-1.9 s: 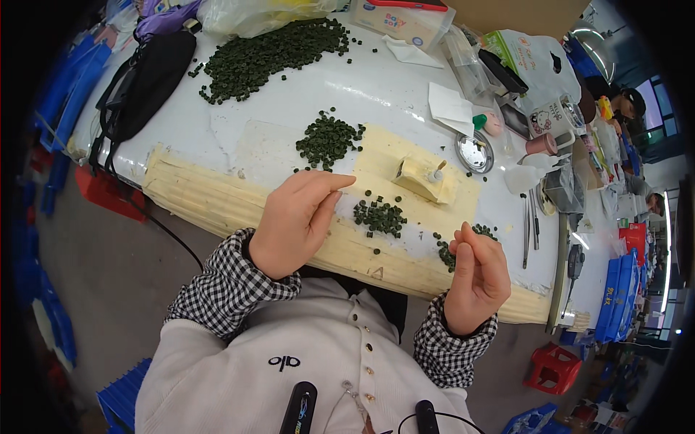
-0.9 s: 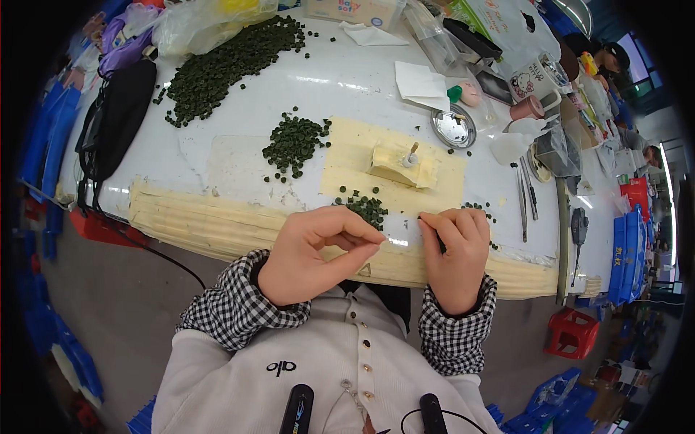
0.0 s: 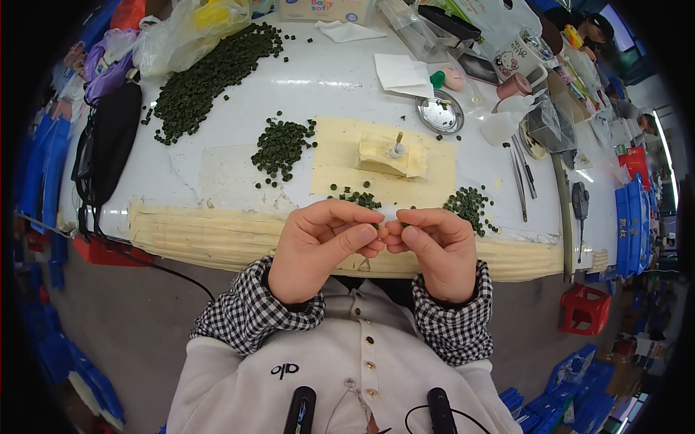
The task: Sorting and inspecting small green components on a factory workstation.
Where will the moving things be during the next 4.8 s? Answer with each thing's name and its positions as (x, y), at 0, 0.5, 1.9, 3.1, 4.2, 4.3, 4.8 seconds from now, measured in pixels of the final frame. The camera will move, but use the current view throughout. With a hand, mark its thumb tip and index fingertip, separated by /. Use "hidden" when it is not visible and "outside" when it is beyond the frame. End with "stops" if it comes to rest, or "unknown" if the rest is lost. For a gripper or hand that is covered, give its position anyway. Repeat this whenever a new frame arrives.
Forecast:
small green component: (377, 227) (376, 225) (382, 236) (374, 212) (370, 207) (370, 210) (374, 214)
small green component: (404, 226) (408, 224) (386, 236) (376, 212) (373, 207) (374, 210) (376, 214)
left hand: (364, 232)/(374, 214) (364, 229)/(376, 213) (367, 244)/(372, 229) (359, 220)/(368, 202) (357, 218)/(367, 200) (358, 219)/(367, 203) (360, 223)/(369, 206)
right hand: (407, 233)/(396, 212) (403, 238)/(399, 212) (388, 244)/(383, 220) (386, 241)/(378, 208) stops

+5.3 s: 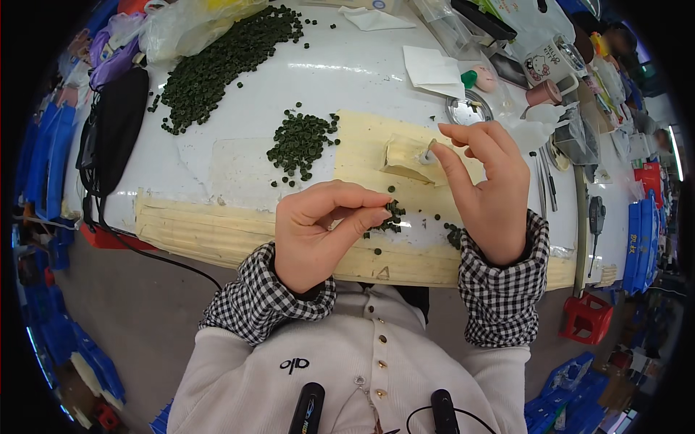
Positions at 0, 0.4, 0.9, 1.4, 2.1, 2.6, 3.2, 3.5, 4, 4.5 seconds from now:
thin needle applicator: (430, 148) (469, 161) (418, 198) (435, 184) (432, 147) stops
small green component: (390, 206) (390, 206) (391, 207) (391, 208) (380, 202) (384, 206) (354, 208) (353, 205) (299, 176) hidden
left hand: (372, 215)/(380, 202) (372, 217)/(381, 203) (378, 220)/(384, 203) (377, 220)/(383, 203) (368, 210)/(373, 193) (368, 212)/(377, 200) (340, 213)/(346, 203) (341, 211)/(349, 198) (291, 181)/(292, 172) (340, 142)/(333, 138)
right hand: (449, 149)/(452, 134) (473, 164)/(479, 153) (436, 189)/(428, 182) (451, 174)/(449, 165) (418, 220)/(414, 191) (399, 238)/(396, 205) (441, 232)/(445, 217) (442, 228)/(445, 220) (444, 233)/(444, 217) (440, 229)/(446, 225)

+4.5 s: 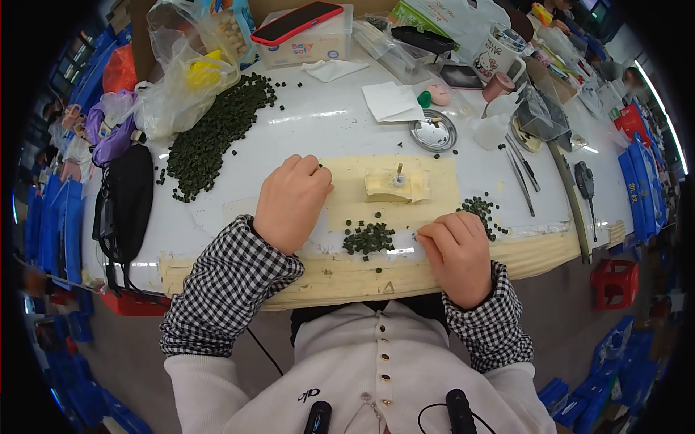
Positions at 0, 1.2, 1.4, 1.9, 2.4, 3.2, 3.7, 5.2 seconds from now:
small green component: hidden (374, 221) (370, 213) (377, 219) (385, 225) (388, 231) (388, 229) (383, 218)
small green component: hidden (413, 221) (407, 221) (408, 220) (391, 228) (391, 233) (390, 231) (385, 218)
left hand: (325, 187)/(319, 185) (365, 226)/(373, 211) (359, 216)/(372, 202) (368, 226)/(376, 205) (375, 232)/(378, 217) (377, 236)/(380, 226) (378, 236)/(379, 224) (373, 230)/(375, 212)
right hand: (427, 239)/(431, 234) (422, 224)/(408, 212) (414, 227)/(405, 214) (411, 230)/(404, 210) (397, 238)/(393, 219) (395, 244)/(392, 228) (394, 242)/(389, 223) (396, 238)/(388, 216)

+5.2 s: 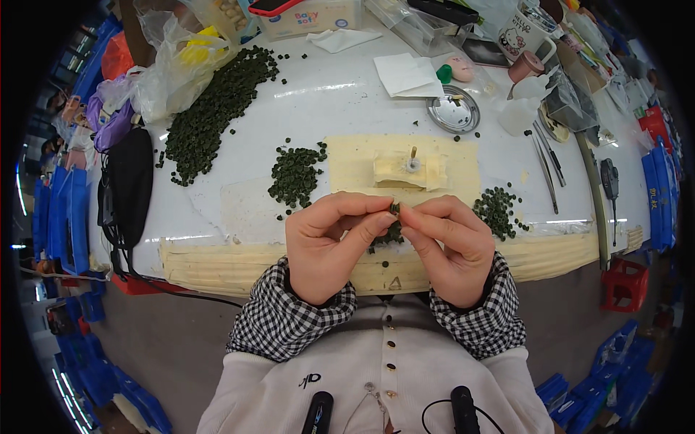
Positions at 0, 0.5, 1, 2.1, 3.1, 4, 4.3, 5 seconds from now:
thin needle applicator: (414, 153) (414, 153) (414, 153) (416, 186) (427, 151) (417, 153) stops
small green component: (394, 208) (390, 208) (391, 209) (386, 199) (386, 201) (386, 202) (386, 188) (392, 194)
small green component: (396, 208) (394, 208) (394, 209) (388, 199) (388, 201) (388, 202) (389, 188) (395, 194)
left hand: (382, 220)/(385, 200) (381, 220)/(383, 202) (381, 219)/(384, 203) (376, 213)/(379, 193) (376, 214)/(379, 195) (377, 217)/(379, 198) (377, 217)/(380, 186) (378, 221)/(386, 193)
right hand: (408, 230)/(400, 207) (403, 233)/(395, 213) (405, 234)/(396, 213) (436, 173)/(444, 165) (441, 143)/(451, 145) (401, 209)/(399, 193) (398, 210)/(395, 187) (408, 216)/(397, 192)

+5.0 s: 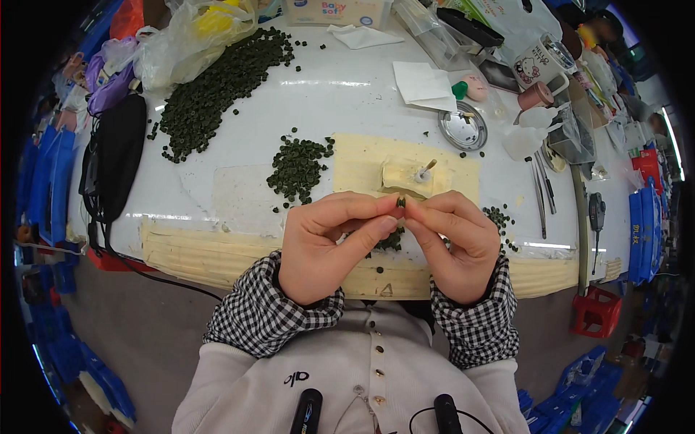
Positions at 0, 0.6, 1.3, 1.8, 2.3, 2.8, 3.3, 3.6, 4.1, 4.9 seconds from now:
small green component: (401, 202) (395, 207) (394, 207) (391, 204) (394, 198) (386, 207) (278, 192) hidden hidden hidden
small green component: (403, 202) (397, 207) (396, 207) (394, 204) (396, 198) (389, 208) hidden hidden hidden hidden
left hand: (384, 227)/(394, 200) (381, 222)/(386, 204) (381, 222)/(383, 205) (378, 218)/(384, 198) (380, 223)/(390, 199) (370, 215)/(374, 202) (275, 205)/(274, 195) (299, 207)/(293, 203) (293, 209)/(291, 204) (373, 231)/(385, 216)
right hand: (412, 225)/(406, 201) (408, 232)/(401, 207) (409, 236)/(399, 208) (406, 231)/(398, 201) (407, 225)/(402, 198) (466, 226)/(471, 214) (444, 242)/(449, 239) (432, 247)/(438, 243) (420, 253)/(419, 238) (414, 253)/(413, 230)

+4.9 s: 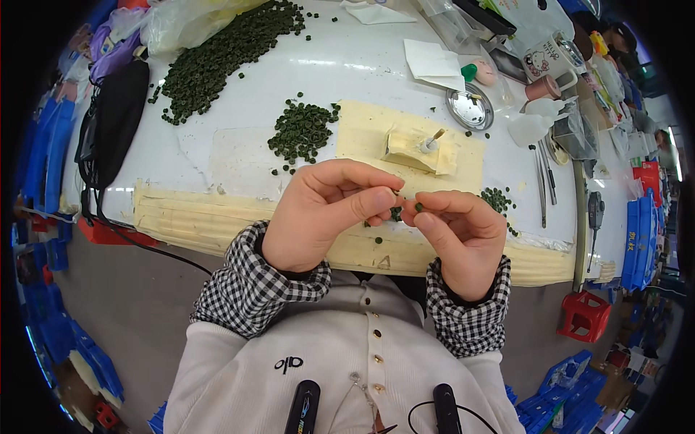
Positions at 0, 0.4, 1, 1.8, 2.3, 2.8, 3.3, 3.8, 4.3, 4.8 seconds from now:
small green component: (395, 193) (397, 189) (397, 201) (394, 178) (392, 183) (392, 179) (399, 185) (403, 199) (403, 200) (399, 194)
small green component: (419, 206) (405, 196) (400, 202) (397, 178) (396, 183) (397, 179) (402, 185) (405, 199) stops
left hand: (376, 195)/(390, 181) (385, 195)/(398, 177) (381, 208)/(385, 193) (379, 195)/(383, 173) (378, 195)/(384, 180) (379, 188)/(385, 173) (383, 199)/(389, 181) (386, 209)/(394, 192) (389, 210)/(396, 194) (383, 205)/(392, 188)
right hand: (417, 223)/(417, 198) (411, 206)/(412, 182) (403, 215)/(400, 186) (405, 212)/(398, 179) (408, 211)/(399, 181) (409, 209)/(399, 177) (409, 204)/(410, 180) (409, 206)/(413, 192) (411, 207)/(414, 194) (455, 163)/(460, 142)

